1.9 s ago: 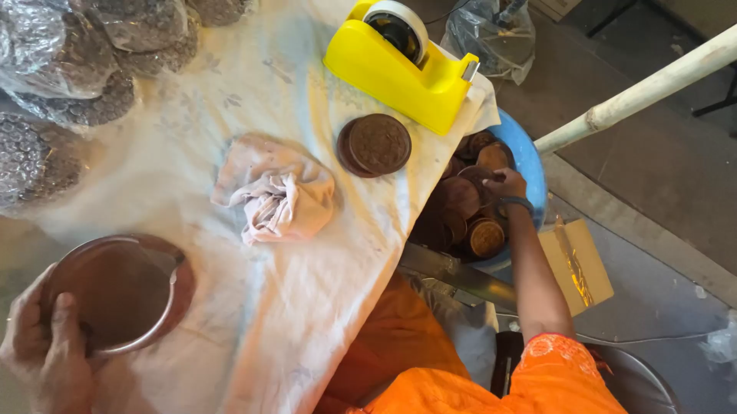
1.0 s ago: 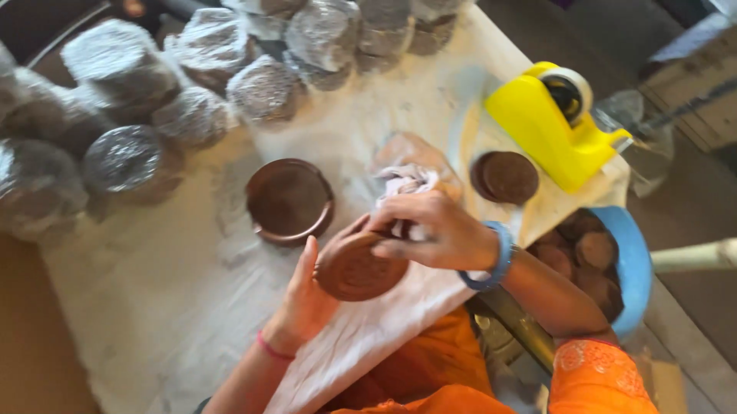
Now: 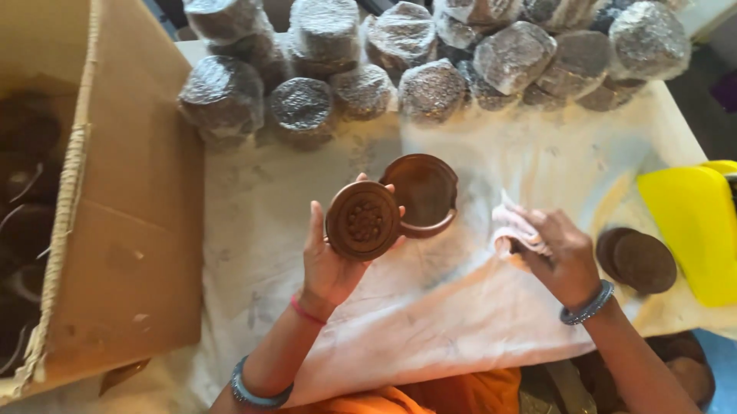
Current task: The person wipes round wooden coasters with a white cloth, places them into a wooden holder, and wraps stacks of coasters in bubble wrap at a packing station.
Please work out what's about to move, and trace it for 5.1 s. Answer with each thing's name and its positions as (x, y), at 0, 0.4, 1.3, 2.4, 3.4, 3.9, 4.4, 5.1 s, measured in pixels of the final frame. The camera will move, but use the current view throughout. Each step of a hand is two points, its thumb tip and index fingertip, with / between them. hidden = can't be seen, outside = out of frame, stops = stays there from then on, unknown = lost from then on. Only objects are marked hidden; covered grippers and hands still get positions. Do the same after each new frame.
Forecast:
pale pinkish-white cloth: (517, 229) (299, 215) (303, 232) (328, 217) (352, 213) (313, 228) (302, 237) (354, 210)
round wooden coaster with flower carving: (363, 221) (337, 196) (335, 209) (298, 227) (317, 228) (301, 208) (331, 215) (308, 206)
left hand: (311, 199)/(365, 174) (283, 212)/(321, 191) (306, 225)/(325, 175) (250, 221)/(305, 184) (265, 204)/(323, 178) (257, 207)/(306, 170) (269, 205)/(328, 175) (264, 217)/(269, 185)
right hand: (512, 246)/(512, 208) (308, 266)/(292, 221) (313, 272)/(299, 230) (323, 252)/(316, 207) (354, 239)/(356, 193) (322, 271)/(310, 243) (306, 291)/(284, 258) (341, 219)/(339, 196)

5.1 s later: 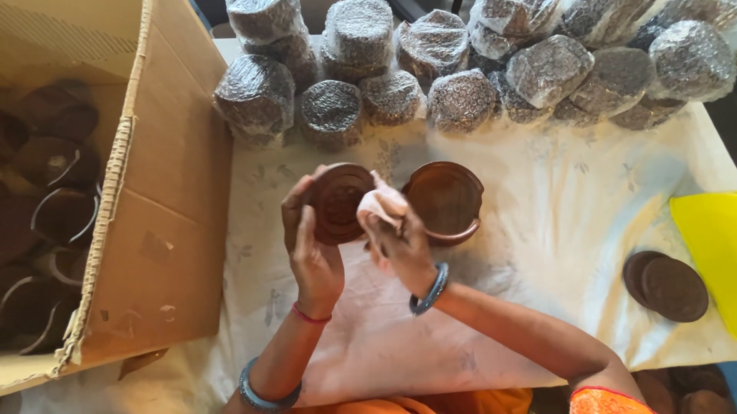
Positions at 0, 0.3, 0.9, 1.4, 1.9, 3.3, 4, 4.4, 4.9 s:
pale pinkish-white cloth: (382, 212) (391, 199) (358, 209) (359, 225) (396, 214) (576, 196) (580, 192) (543, 223) (553, 223)
round wooden coaster with flower carving: (342, 204) (353, 215) (353, 237) (356, 234) (352, 221) (441, 200) (456, 206) stops
left hand: (301, 211)/(307, 180) (302, 207)/(355, 189) (321, 219)/(360, 200) (333, 215)/(354, 183) (309, 206)/(329, 183) (433, 189)/(429, 164) (452, 209)/(456, 187) (537, 326)/(559, 277) (525, 318)/(546, 277)
right hand: (371, 219)/(370, 196) (398, 215)/(391, 167) (348, 254)/(341, 213) (345, 272)/(338, 238) (394, 211)/(385, 195) (577, 202)/(592, 200) (574, 200)/(590, 184) (521, 240)/(554, 207) outside

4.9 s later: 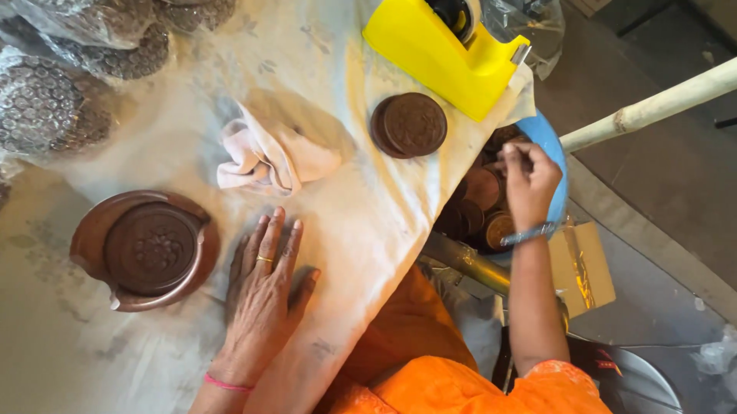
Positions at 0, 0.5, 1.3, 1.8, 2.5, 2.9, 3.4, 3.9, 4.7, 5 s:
pale pinkish-white cloth: (274, 152) (274, 152) (274, 152) (274, 152) (274, 152) (274, 152) (274, 152) (249, 162) (300, 75) (244, 107)
dark round wooden coaster: hidden hidden hidden hidden (491, 204) (324, 200) (332, 230) (332, 230) (201, 319) (153, 352)
brown round wooden coaster: hidden hidden (506, 152) (512, 144) (528, 172) (341, 215) (333, 95) (318, 120) stops
left hand: (314, 273)/(296, 222) (310, 273)/(292, 226) (302, 275)/(286, 225) (303, 277)/(287, 226) (302, 284)/(287, 236) (303, 284)/(287, 239) (297, 282)/(285, 245) (298, 283)/(285, 242) (333, 232)/(310, 170) (193, 313)/(153, 291)
right hand: (506, 148)/(503, 148) (492, 148)/(497, 143) (499, 152)/(524, 142) (520, 139)/(526, 138) (539, 172)/(541, 161) (359, 222)/(351, 211) (339, 110)/(332, 92) (257, 199)/(217, 150) (278, 75)/(284, 64) (233, 103)/(215, 105)

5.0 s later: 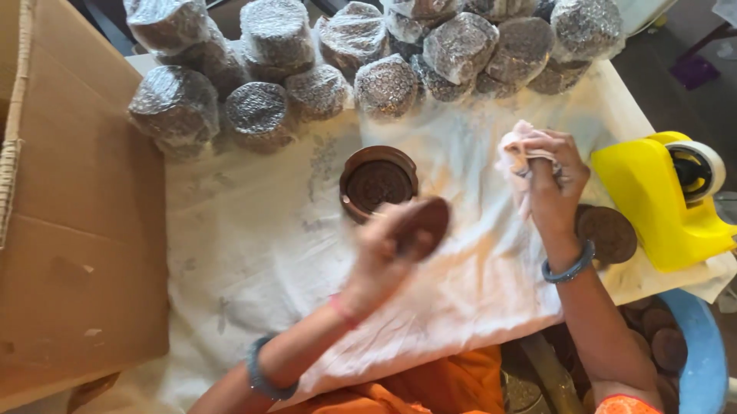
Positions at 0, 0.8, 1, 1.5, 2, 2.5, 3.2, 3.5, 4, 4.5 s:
pale pinkish-white cloth: (524, 155) (296, 194) (282, 240) (283, 235) (318, 209) (348, 173) (329, 194) (309, 205) (310, 198) (333, 189)
dark round wooden coaster: (420, 229) (289, 236) (279, 218) (271, 217) (271, 221) (323, 210) (301, 221) (290, 219) (299, 227) (300, 225)
left hand: (427, 234)/(428, 205) (235, 219)/(294, 187) (226, 217)/(270, 178) (216, 219)/(271, 177) (237, 217)/(248, 186) (301, 221)/(311, 221) (277, 212)/(285, 182) (262, 211)/(284, 186) (270, 216)/(294, 190) (280, 215)/(289, 190)
right hand: (539, 146)/(530, 141) (302, 230)/(279, 215) (294, 268)/(265, 267) (286, 271)/(261, 263) (309, 215)/(305, 185) (342, 183)/(346, 152) (318, 212)/(315, 179) (318, 230)/(297, 214) (309, 218)/(297, 186) (324, 205)/(327, 172)

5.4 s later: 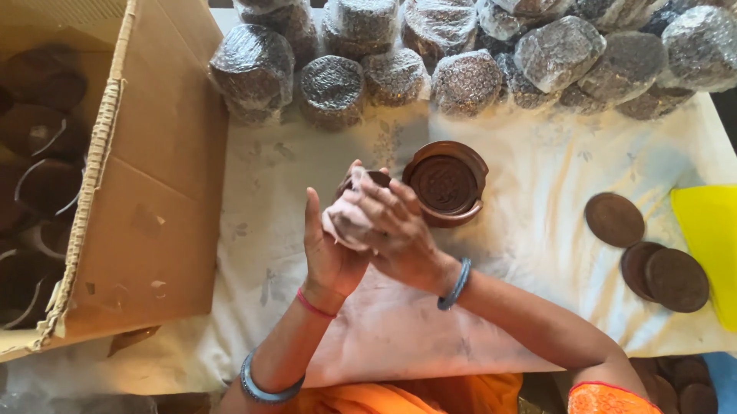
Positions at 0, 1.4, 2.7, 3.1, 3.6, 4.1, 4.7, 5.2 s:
pale pinkish-white cloth: (351, 216) (348, 241) (528, 170) (526, 163) (519, 172) (532, 162) (536, 167) (536, 167)
dark round wooden coaster: (366, 198) (358, 203) (440, 190) (433, 178) stops
left hand: (306, 193)/(358, 164) (317, 192)/(375, 172) (435, 170)/(439, 153) (569, 203)/(586, 178) (658, 300)/(696, 272) (608, 209)/(609, 167) (574, 240)/(590, 209) (571, 235)/(584, 206)
right hand: (360, 235)/(341, 213) (352, 249)/(341, 225) (531, 175)/(536, 151) (508, 188)/(519, 163) (499, 189)/(514, 164) (539, 210)/(544, 192) (684, 385)/(735, 401) (684, 404)/(708, 390)

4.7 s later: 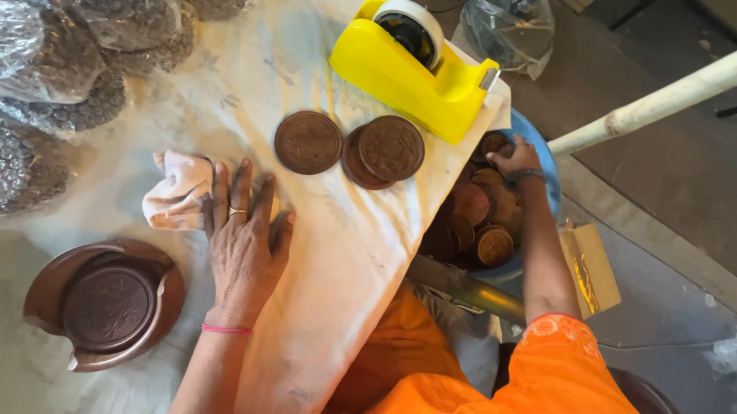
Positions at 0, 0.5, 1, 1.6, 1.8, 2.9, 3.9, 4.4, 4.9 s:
pale pinkish-white cloth: (181, 192) (181, 192) (181, 192) (181, 192) (181, 192) (141, 203) outside (70, 376) outside
dark carved round wooden coaster: hidden hidden (545, 191) (302, 223) stops
round wooden coaster with ringed face: hidden hidden (540, 176) (327, 195) (339, 193) (163, 371) outside outside (50, 396)
left hand: (290, 216)/(270, 177) (283, 215)/(264, 178) (275, 226)/(253, 192) (236, 337)/(221, 298) (236, 347)/(225, 310) (48, 396)/(134, 297) outside outside outside
right hand: (488, 156)/(517, 133) (502, 159)/(504, 135) (558, 184)/(543, 166) (331, 203)/(301, 161) (348, 199)/(324, 141) (136, 214)/(130, 190) outside (66, 367)/(69, 342) outside

